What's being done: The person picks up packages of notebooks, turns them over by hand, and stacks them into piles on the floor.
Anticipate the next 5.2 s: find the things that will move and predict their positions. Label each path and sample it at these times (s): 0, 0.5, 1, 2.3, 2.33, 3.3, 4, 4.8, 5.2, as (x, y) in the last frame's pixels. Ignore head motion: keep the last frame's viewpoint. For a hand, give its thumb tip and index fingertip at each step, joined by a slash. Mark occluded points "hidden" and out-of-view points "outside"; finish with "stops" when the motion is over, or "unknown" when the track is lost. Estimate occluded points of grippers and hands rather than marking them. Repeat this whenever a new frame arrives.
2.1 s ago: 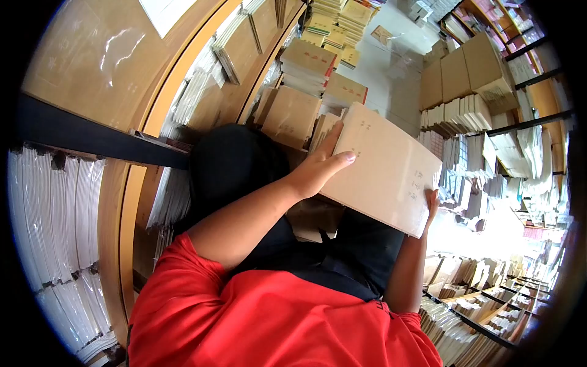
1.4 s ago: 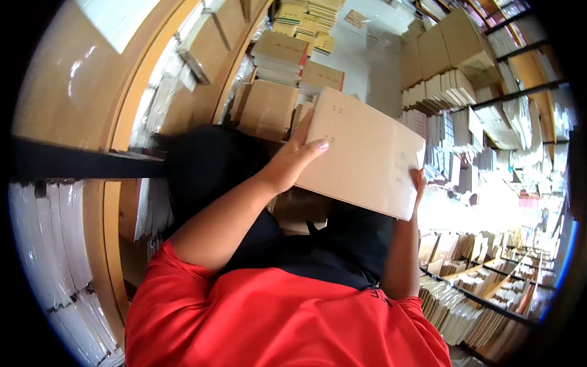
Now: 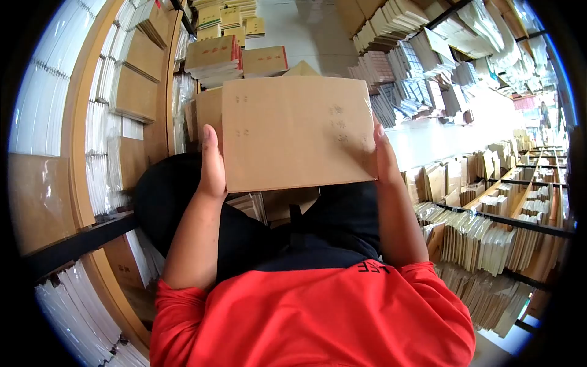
wrapped pack of brown notebooks: (299, 134) (259, 106) (205, 48) (213, 96) (212, 93) (202, 108) (202, 108) hidden hidden
wrapped pack of brown notebooks: hidden hidden (294, 119) (294, 119) (294, 119) (294, 124) (290, 125) (206, 48) (211, 78)
left hand: (203, 126)/(244, 113) (167, 121)/(209, 97) (170, 60)/(175, 58) (220, 88)/(206, 80) (222, 83)/(210, 76) (247, 134)/(244, 115) (239, 138)/(232, 110) (164, 58)/(169, 53) (186, 83)/(187, 81)
right hand: (380, 125)/(359, 104) (394, 99)/(369, 83) (250, 22)/(246, 19) (242, 59)/(251, 62) (249, 55)/(257, 56) (343, 126)/(342, 109) (351, 134)/(348, 120) (257, 35)/(253, 39) (238, 77)/(240, 82)

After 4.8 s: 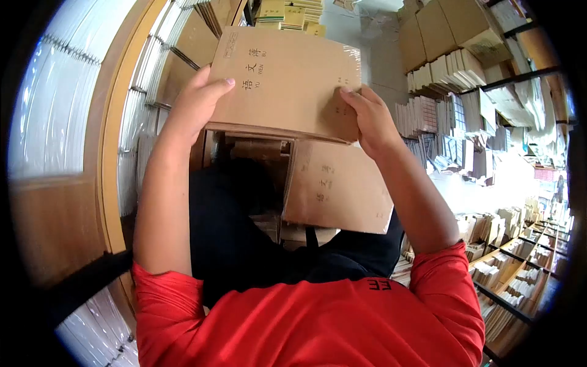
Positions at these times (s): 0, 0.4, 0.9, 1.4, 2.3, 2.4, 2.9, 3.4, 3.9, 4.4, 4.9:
wrapped pack of brown notebooks: (286, 84) (267, 92) (260, 107) (258, 111) (258, 111) (258, 111) (258, 111) (258, 111) hidden hidden hidden
wrapped pack of brown notebooks: (338, 187) (338, 187) (338, 187) (338, 187) (343, 190) (343, 190) (347, 199) (326, 178) (267, 91) (259, 107) (257, 102)
left hand: (231, 78)/(236, 68) (239, 89)/(239, 85) (243, 114)/(221, 102) (310, 125)/(291, 118) (314, 182)/(314, 175) (315, 182)/(315, 175) (316, 191)/(317, 181) (288, 165)/(287, 154) (233, 81)/(238, 85) (241, 108)/(227, 100) (272, 120)/(261, 113)
right hand: (346, 88)/(336, 85) (296, 98)/(295, 103) (286, 117)/(287, 114) (396, 144)/(396, 139) (380, 205)/(383, 185) (379, 204)/(383, 185) (382, 218)/(389, 195) (367, 197)/(377, 166) (300, 93)/(308, 76) (283, 114)/(298, 99) (288, 109)/(303, 91)

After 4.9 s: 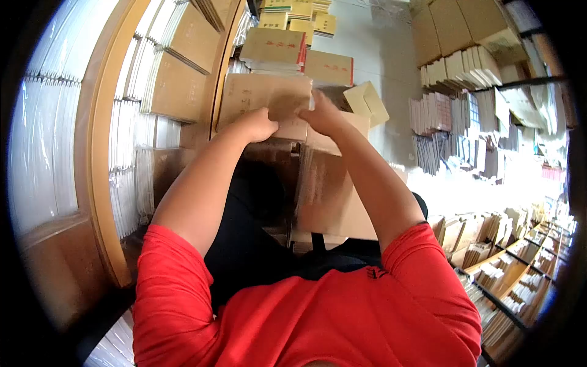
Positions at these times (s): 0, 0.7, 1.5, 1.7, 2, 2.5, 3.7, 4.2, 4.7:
wrapped pack of brown notebooks: (339, 197) (354, 196) (364, 205) (356, 220) (338, 193) (273, 90) (260, 103) stops
left hand: (282, 125)/(269, 116) (327, 196)/(311, 191) (335, 206)/(327, 188) (321, 222)/(314, 207) (293, 193)/(290, 182) (219, 76)/(218, 80) (274, 130)/(263, 113) (310, 227)/(298, 198) (292, 241)/(284, 215)
right hand: (299, 112)/(316, 91) (393, 200)/(391, 190) (405, 224)/(406, 204) (405, 234)/(407, 210) (393, 213)/(392, 191) (318, 87)/(324, 77) (348, 146)/(368, 125) (366, 179)/(384, 163) (367, 178)/(384, 163)

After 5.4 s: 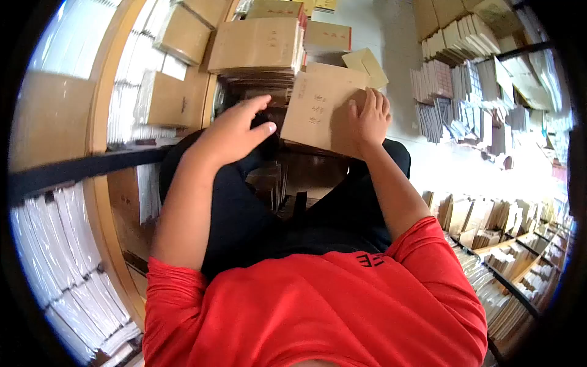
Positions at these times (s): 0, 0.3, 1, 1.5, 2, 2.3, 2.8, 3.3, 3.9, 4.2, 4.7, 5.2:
wrapped pack of brown notebooks: (326, 115) (326, 115) (326, 115) (329, 114) (336, 117) (334, 118) (333, 117) (333, 102) (297, 62) (252, 14) (246, 31) (250, 37)
left hand: (271, 127)/(267, 97) (297, 89)/(292, 68) (301, 112)/(287, 105) (311, 98)/(289, 97) (303, 95)/(293, 102) (299, 94)/(301, 102) (299, 90)/(307, 98) (288, 76)/(298, 78) (231, 37)/(255, 41) (192, 3)/(206, 6) (214, 25)/(212, 36) (225, 34)/(220, 38)
right hand: (354, 104)/(370, 89) (355, 103)/(371, 90) (354, 103)/(370, 89) (355, 103)/(373, 87) (371, 114)/(375, 107) (369, 114)/(376, 106) (372, 111)/(371, 108) (390, 102)/(381, 99) (385, 61)/(374, 58) (329, 0)/(325, 3) (284, 15)/(290, 16) (292, 29)/(301, 23)

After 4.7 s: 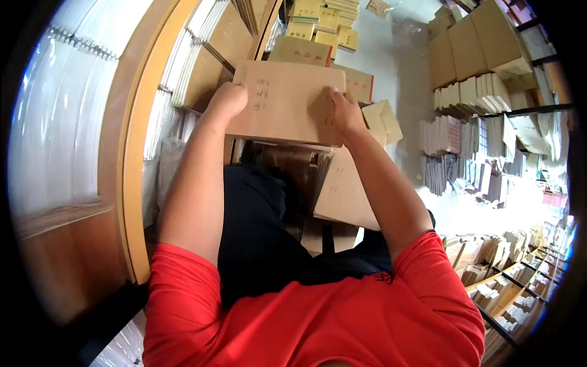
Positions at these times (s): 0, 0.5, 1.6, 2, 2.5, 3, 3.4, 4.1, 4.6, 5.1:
wrapped pack of brown notebooks: (347, 191) (347, 191) (347, 183) (349, 186) (358, 191) (376, 219) (362, 199) (289, 91) (292, 90) (285, 87)
left hand: (247, 85)/(242, 94) (258, 96)/(250, 95) (336, 199)/(326, 196) (339, 191)/(327, 184) (348, 199)/(338, 190) (362, 234)/(348, 222) (343, 241)/(331, 221) (266, 90)/(237, 90) (281, 98)/(243, 70) (338, 199)/(317, 189)
right hand: (332, 90)/(334, 85) (338, 107)/(345, 95) (389, 198)/(393, 185) (389, 195)/(387, 189) (401, 197)/(392, 192) (438, 245)/(426, 234) (440, 237)/(424, 220) (323, 101)/(347, 92) (374, 124)/(377, 117) (376, 200)/(374, 198)

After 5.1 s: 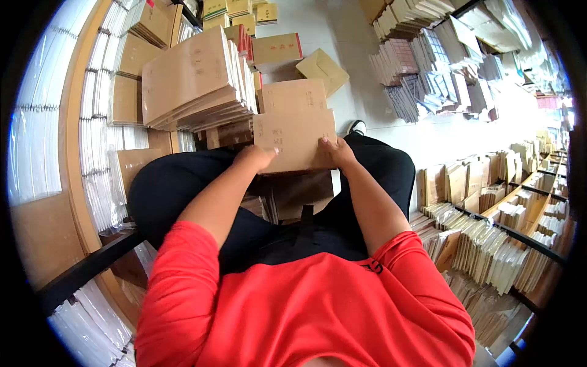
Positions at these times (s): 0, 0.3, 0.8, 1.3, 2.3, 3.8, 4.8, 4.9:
wrapped pack of brown notebooks: (295, 140) (295, 141) (295, 141) (309, 139) (218, 134) (177, 70) stops
left hand: (278, 151)/(260, 151) (273, 140)/(257, 148) (272, 135)/(266, 146) (286, 131)/(282, 144) (159, 145)/(167, 138) (286, 161)/(268, 162) (276, 135)/(274, 141) (274, 135)/(270, 141)
right hand: (321, 139)/(324, 140) (321, 136)/(325, 135) (320, 130)/(323, 133) (338, 129)/(340, 141) (280, 95)/(287, 88) (322, 141)/(332, 144) (318, 125)/(324, 131) (319, 124)/(325, 131)

